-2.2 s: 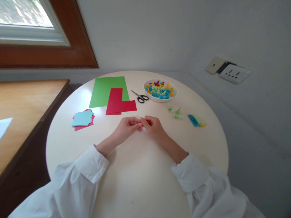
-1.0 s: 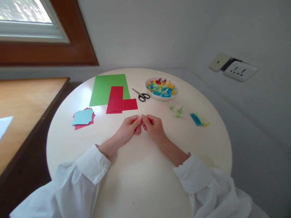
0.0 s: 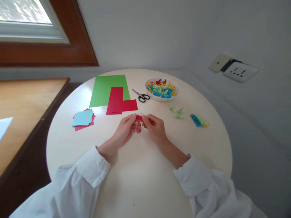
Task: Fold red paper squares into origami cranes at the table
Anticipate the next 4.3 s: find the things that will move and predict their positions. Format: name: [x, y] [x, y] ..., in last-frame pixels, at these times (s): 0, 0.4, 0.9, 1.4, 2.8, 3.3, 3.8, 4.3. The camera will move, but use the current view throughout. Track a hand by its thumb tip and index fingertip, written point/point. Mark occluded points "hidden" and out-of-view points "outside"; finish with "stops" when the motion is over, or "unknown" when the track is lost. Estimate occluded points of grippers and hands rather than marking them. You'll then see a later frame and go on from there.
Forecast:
left hand: [139, 113]/[139, 122] [141, 117]/[139, 119] [142, 118]/[140, 118] stops
right hand: [142, 116]/[142, 124] [142, 118]/[138, 118] [143, 119]/[141, 118] [144, 119]/[141, 120] [143, 122]/[141, 121] stops

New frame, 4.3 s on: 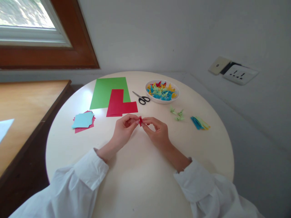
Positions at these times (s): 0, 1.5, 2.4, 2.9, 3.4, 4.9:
right hand: [142, 125]/[140, 123] [141, 124]/[142, 124] [142, 124]/[144, 124] [141, 123]/[143, 123] [141, 123]/[143, 116] [138, 126]/[139, 128]

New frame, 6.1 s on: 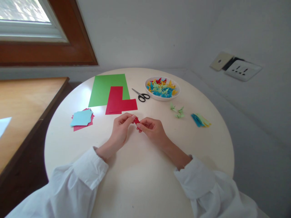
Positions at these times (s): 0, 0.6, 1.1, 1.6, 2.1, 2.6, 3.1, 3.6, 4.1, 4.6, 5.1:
small red folded origami paper: [137, 121] [141, 120] [141, 120] [140, 120] [142, 119] [140, 120] [140, 121] [140, 122] [139, 123] [139, 120] [144, 118]
left hand: [136, 117]/[137, 120] [137, 115]/[136, 111] [139, 118]/[140, 115] [140, 119]/[142, 115] [143, 121]/[141, 117] [142, 120]/[140, 121] [141, 120]/[139, 122] [141, 121]/[139, 117] [142, 120]/[140, 124] [141, 119]/[140, 123] [140, 118]/[138, 120]
right hand: [136, 124]/[138, 128] [140, 120]/[141, 125] [144, 119]/[144, 119] [141, 122]/[140, 119] [142, 119]/[141, 119] [140, 120]/[141, 120] [140, 121]/[143, 122] [140, 122]/[145, 119] [139, 124]/[144, 120] [138, 125]/[139, 128] [143, 119]/[143, 119]

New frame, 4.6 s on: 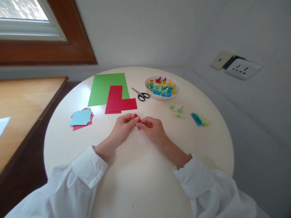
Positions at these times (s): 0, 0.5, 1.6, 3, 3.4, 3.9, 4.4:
small red folded origami paper: [138, 119] [144, 117] [140, 117] [139, 117] [138, 118] [138, 120] [138, 121]
left hand: [141, 118]/[139, 122] [139, 117]/[137, 119] [141, 120]/[140, 117] [142, 120]/[141, 115] [141, 119]/[139, 120] [141, 119]/[139, 122] [142, 119]/[140, 122]
right hand: [137, 124]/[138, 127] [142, 118]/[142, 118] [141, 118]/[140, 118] [139, 122]/[145, 121] [138, 124]/[143, 121] [137, 125]/[138, 128] [138, 124]/[139, 128]

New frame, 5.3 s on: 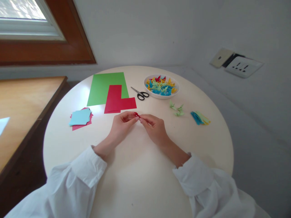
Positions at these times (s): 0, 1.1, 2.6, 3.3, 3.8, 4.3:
right hand: [140, 119]/[136, 117] [141, 118]/[141, 119] [140, 121]/[141, 119] [141, 120]/[140, 119] [141, 122]/[140, 117] [140, 123]/[137, 116]

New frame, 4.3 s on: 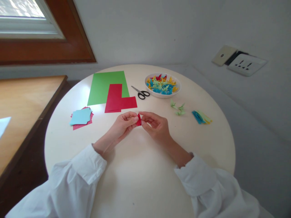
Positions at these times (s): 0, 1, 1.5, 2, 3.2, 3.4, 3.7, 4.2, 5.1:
small red folded origami paper: [139, 120] [139, 127] [139, 128] [139, 125] [138, 122] [139, 121] [139, 120] stops
left hand: [139, 118]/[138, 118] [142, 124]/[139, 124] [142, 125]/[139, 125] [140, 123]/[140, 122] [140, 120]/[139, 120] stops
right hand: [141, 123]/[138, 115] [140, 127]/[144, 125] [142, 128]/[144, 127] [142, 127]/[142, 126] [143, 122]/[141, 124] [142, 122]/[141, 123] stops

